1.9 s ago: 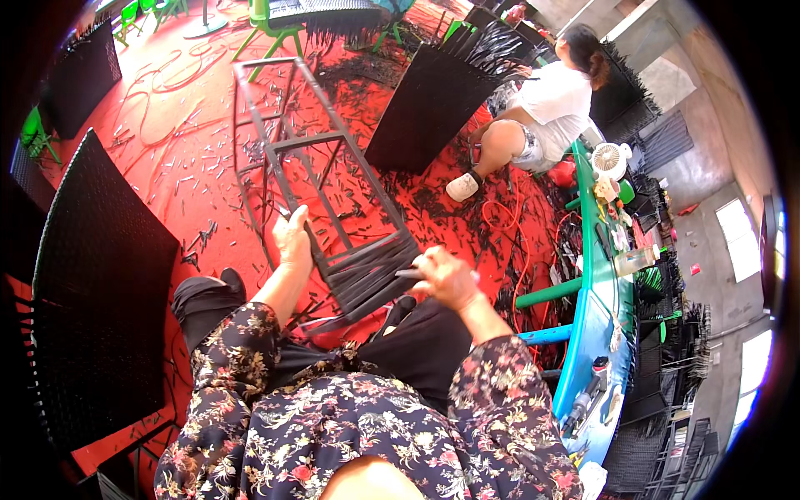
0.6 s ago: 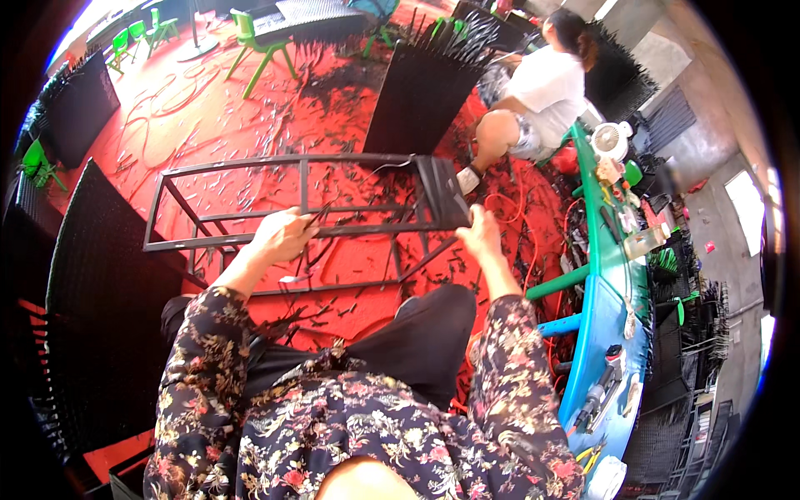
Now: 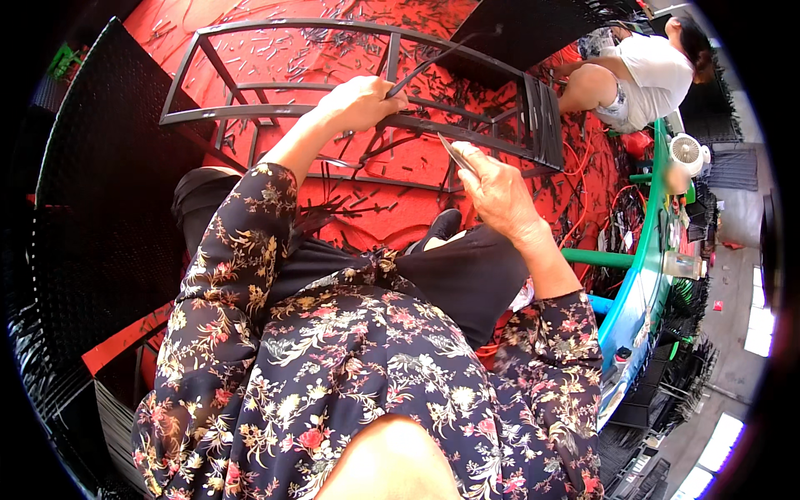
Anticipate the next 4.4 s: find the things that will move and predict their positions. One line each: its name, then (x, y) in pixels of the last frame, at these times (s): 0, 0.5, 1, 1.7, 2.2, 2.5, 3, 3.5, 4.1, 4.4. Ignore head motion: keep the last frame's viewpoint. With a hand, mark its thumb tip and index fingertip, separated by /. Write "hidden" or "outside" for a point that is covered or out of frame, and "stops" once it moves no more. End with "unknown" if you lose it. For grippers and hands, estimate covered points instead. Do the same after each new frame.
black metal frame: (375, 100) (380, 113) (386, 110) (386, 112) (386, 116) (390, 112) (390, 114) (395, 113) (414, 111) (402, 106)
metal scissors: (458, 156) (453, 139) (469, 152) (490, 157) (484, 153) (484, 158) (497, 147) (494, 145) (535, 169) (527, 160)
left hand: (401, 101)/(397, 98) (417, 106)/(411, 105) (417, 101)/(411, 99) (412, 101)/(410, 97) (409, 102)/(403, 95) (410, 96)/(403, 93) (413, 101)/(405, 95) (412, 101)/(406, 92) (405, 100)/(402, 93) (404, 101)/(401, 95)
right hand: (465, 169)/(459, 142) (466, 152)/(457, 135) (461, 160)/(463, 155) (498, 174)/(495, 155) (481, 168)/(485, 154) (477, 175)/(482, 163) (509, 159)/(497, 141) (488, 156)/(500, 148) (534, 181)/(537, 165) (529, 177)/(529, 161)

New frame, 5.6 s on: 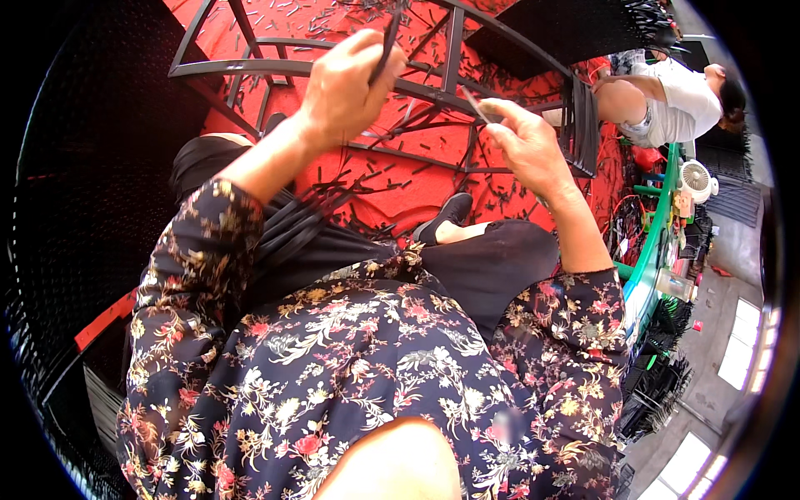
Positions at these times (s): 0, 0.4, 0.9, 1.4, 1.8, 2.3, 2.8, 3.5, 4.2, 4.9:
black metal frame: (412, 87) (416, 79) (405, 78) (406, 75) (421, 84) (414, 113) (418, 97) (432, 93) (434, 87) (398, 81)
metal scissors: (479, 110) (546, 96) (527, 80) (518, 79) (519, 91) (517, 117) (522, 92) (520, 88) (523, 84) (487, 128)
black rattan strips: (381, 60) (404, 97) (388, 94) (394, 71) (384, 86) (356, 116) (381, 146) (419, 132) outside (356, 38)
left hand: (403, 63)/(394, 62) (423, 103)/(426, 107) (415, 95)/(423, 107) (409, 93)/(402, 109) (394, 110)/(383, 124) (378, 156)/(357, 174) (404, 171)/(402, 177) (442, 131)/(454, 146) outside (358, 45)/(335, 47)
right hand: (492, 127)/(485, 109) (543, 109)/(548, 92) (528, 94)/(533, 77) (519, 95)/(525, 81) (520, 110)/(528, 92) (513, 135)/(524, 115) (522, 110)/(530, 94) (517, 104)/(527, 88) (520, 102)/(524, 84) (498, 143)/(492, 123)

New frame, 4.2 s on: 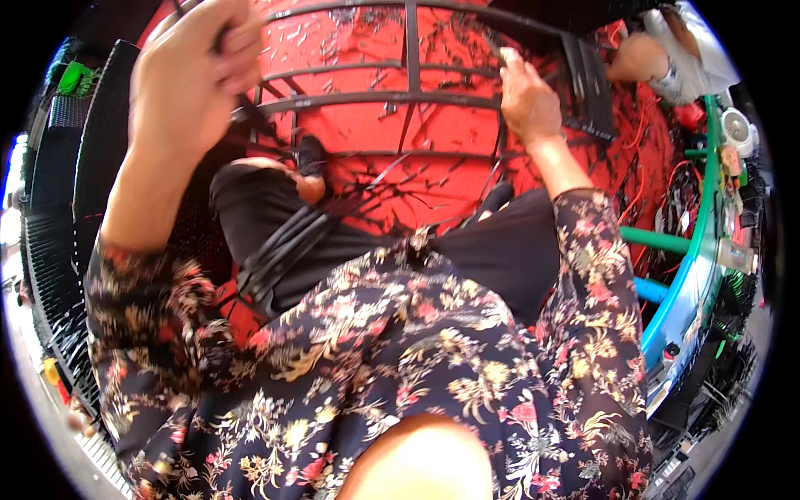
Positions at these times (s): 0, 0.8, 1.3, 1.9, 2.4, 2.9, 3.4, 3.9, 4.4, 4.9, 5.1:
black metal frame: (410, 85) (385, 88) (385, 86) (395, 85) (393, 87) (393, 84) (393, 72) (387, 72) (387, 69) stops
metal scissors: (502, 56) (472, 108) (485, 98) (499, 127) (491, 112) (479, 106) (474, 89) (478, 79) (477, 71) (442, 71) (435, 70)
black rattan strips: (231, 56) (338, 63) (350, 57) (357, 56) (355, 60) (353, 56) (355, 47) (352, 45) (350, 44) (355, 41) (360, 39)
left hand: (254, 7)/(240, 51) (340, 68)/(326, 74) (350, 66)/(332, 70) (356, 63)/(337, 69) (349, 67)/(338, 70) (353, 60)/(337, 64) (354, 52)/(338, 57) (350, 53)/(337, 60) (337, 57)/(333, 64) (348, 55)/(339, 64) (345, 55)/(340, 63)
right hand: (505, 74)/(504, 56) (485, 119)/(477, 101) (496, 105)/(486, 92) (497, 125)/(491, 125) (487, 111)/(486, 118) (473, 108)/(474, 122) (471, 96)/(464, 108) (474, 84)/(477, 95) (474, 72)/(484, 85) (442, 78)/(448, 88) (433, 75)/(440, 83)

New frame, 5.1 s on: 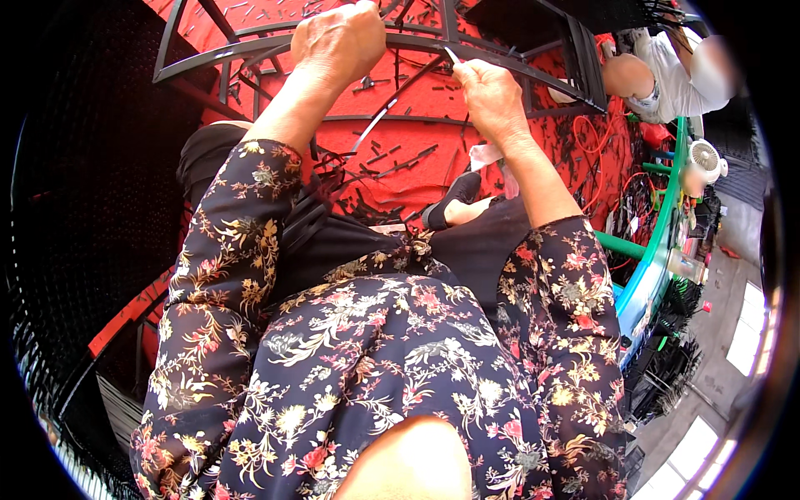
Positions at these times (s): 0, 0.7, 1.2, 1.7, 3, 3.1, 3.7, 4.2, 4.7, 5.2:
black metal frame: (402, 43) (403, 46) (405, 44) (416, 42) (430, 45) (431, 47) (439, 49) (434, 47) (442, 48) (432, 41)
metal scissors: (456, 60) (447, 62) (483, 72) (476, 67) (491, 65) (494, 65) (499, 67) (496, 76) (500, 70) (487, 60)
black rattan strips: (388, 9) (392, 14) (395, 11) (410, 8) (425, 11) (428, 13) (433, 15) (430, 14) (438, 15) (426, 9)
left hand: (367, 21)/(357, 28) (369, 25)/(360, 26) (377, 22)/(364, 26) (380, 21)/(375, 27) (396, 22)/(390, 29) (401, 22)/(395, 28) (409, 26)/(404, 30) (400, 23)/(394, 30) (414, 24)/(406, 29) (401, 22)/(394, 27)
right hand: (455, 65)/(456, 73) (442, 67)/(441, 82) (479, 84)/(484, 81) (476, 67)/(490, 78) (492, 68)/(501, 82) (495, 68)/(509, 83) (497, 70)/(512, 84) (497, 81)/(504, 94) (504, 73)/(516, 88) (478, 68)/(481, 80)

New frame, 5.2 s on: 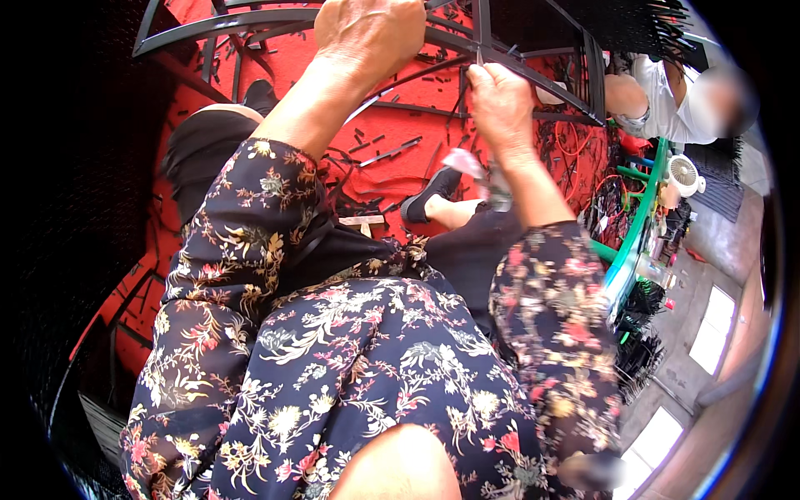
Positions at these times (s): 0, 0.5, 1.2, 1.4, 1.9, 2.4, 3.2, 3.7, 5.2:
black metal frame: (431, 36) (432, 34) (417, 31) (416, 31) (414, 30) (427, 36) (426, 33) (426, 32) (415, 25)
metal scissors: (480, 62) (471, 100) (468, 91) (488, 116) (517, 99) (528, 101) (515, 104) (502, 94) (534, 59)
black rattan strips: (432, 4) (434, 6) outside outside outside outside (410, 2) outside outside
left hand: (405, 13)/(396, 17) (412, 13)/(395, 12) (384, 9)/(366, 6) (380, 6)/(362, 4) (375, 4)/(355, 4) (388, 8)/(366, 7) (393, 9)/(372, 7) (394, 4)/(374, 3) (387, 8)/(364, 8)
right hand: (471, 69)/(470, 81) (458, 110)/(454, 128) (453, 98)/(445, 100) (472, 136)/(489, 112) (525, 118)/(518, 89) (540, 122)/(532, 94) (516, 125)/(515, 95) (501, 107)/(509, 82) (549, 73)/(544, 59)

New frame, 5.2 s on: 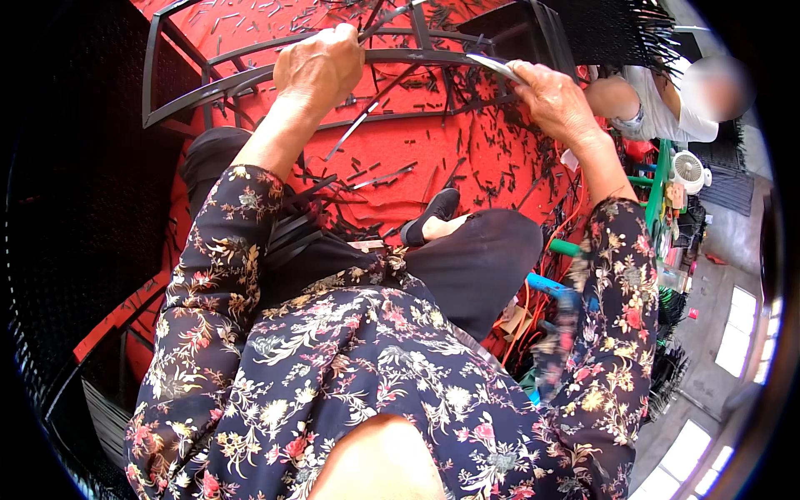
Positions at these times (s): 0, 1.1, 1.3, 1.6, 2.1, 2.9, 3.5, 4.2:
black metal frame: (381, 57) (393, 100) (384, 94) stops
metal scissors: (505, 70) (504, 96) (499, 99) (465, 151) (430, 178) (495, 25) (454, 30) (460, 63)
black rattan strips: (369, 32) (380, 71) (361, 58) (384, 123) (374, 138) (378, 38) (264, 101) (260, 107)
left hand: (358, 42)/(338, 45) (355, 82)/(345, 68) (356, 69)/(342, 68) (513, 33)/(485, 43) (471, 55)/(457, 66) (369, 50)/(353, 52) (363, 46)/(354, 47) (363, 58)/(357, 53)
right hand: (521, 81)/(515, 69) (528, 90)/(535, 81) (524, 86)/(525, 81) (489, 119)/(496, 113) (440, 147)/(434, 137) (503, 12)/(479, 20) (465, 4)/(451, 18) (453, 14)/(453, 18)

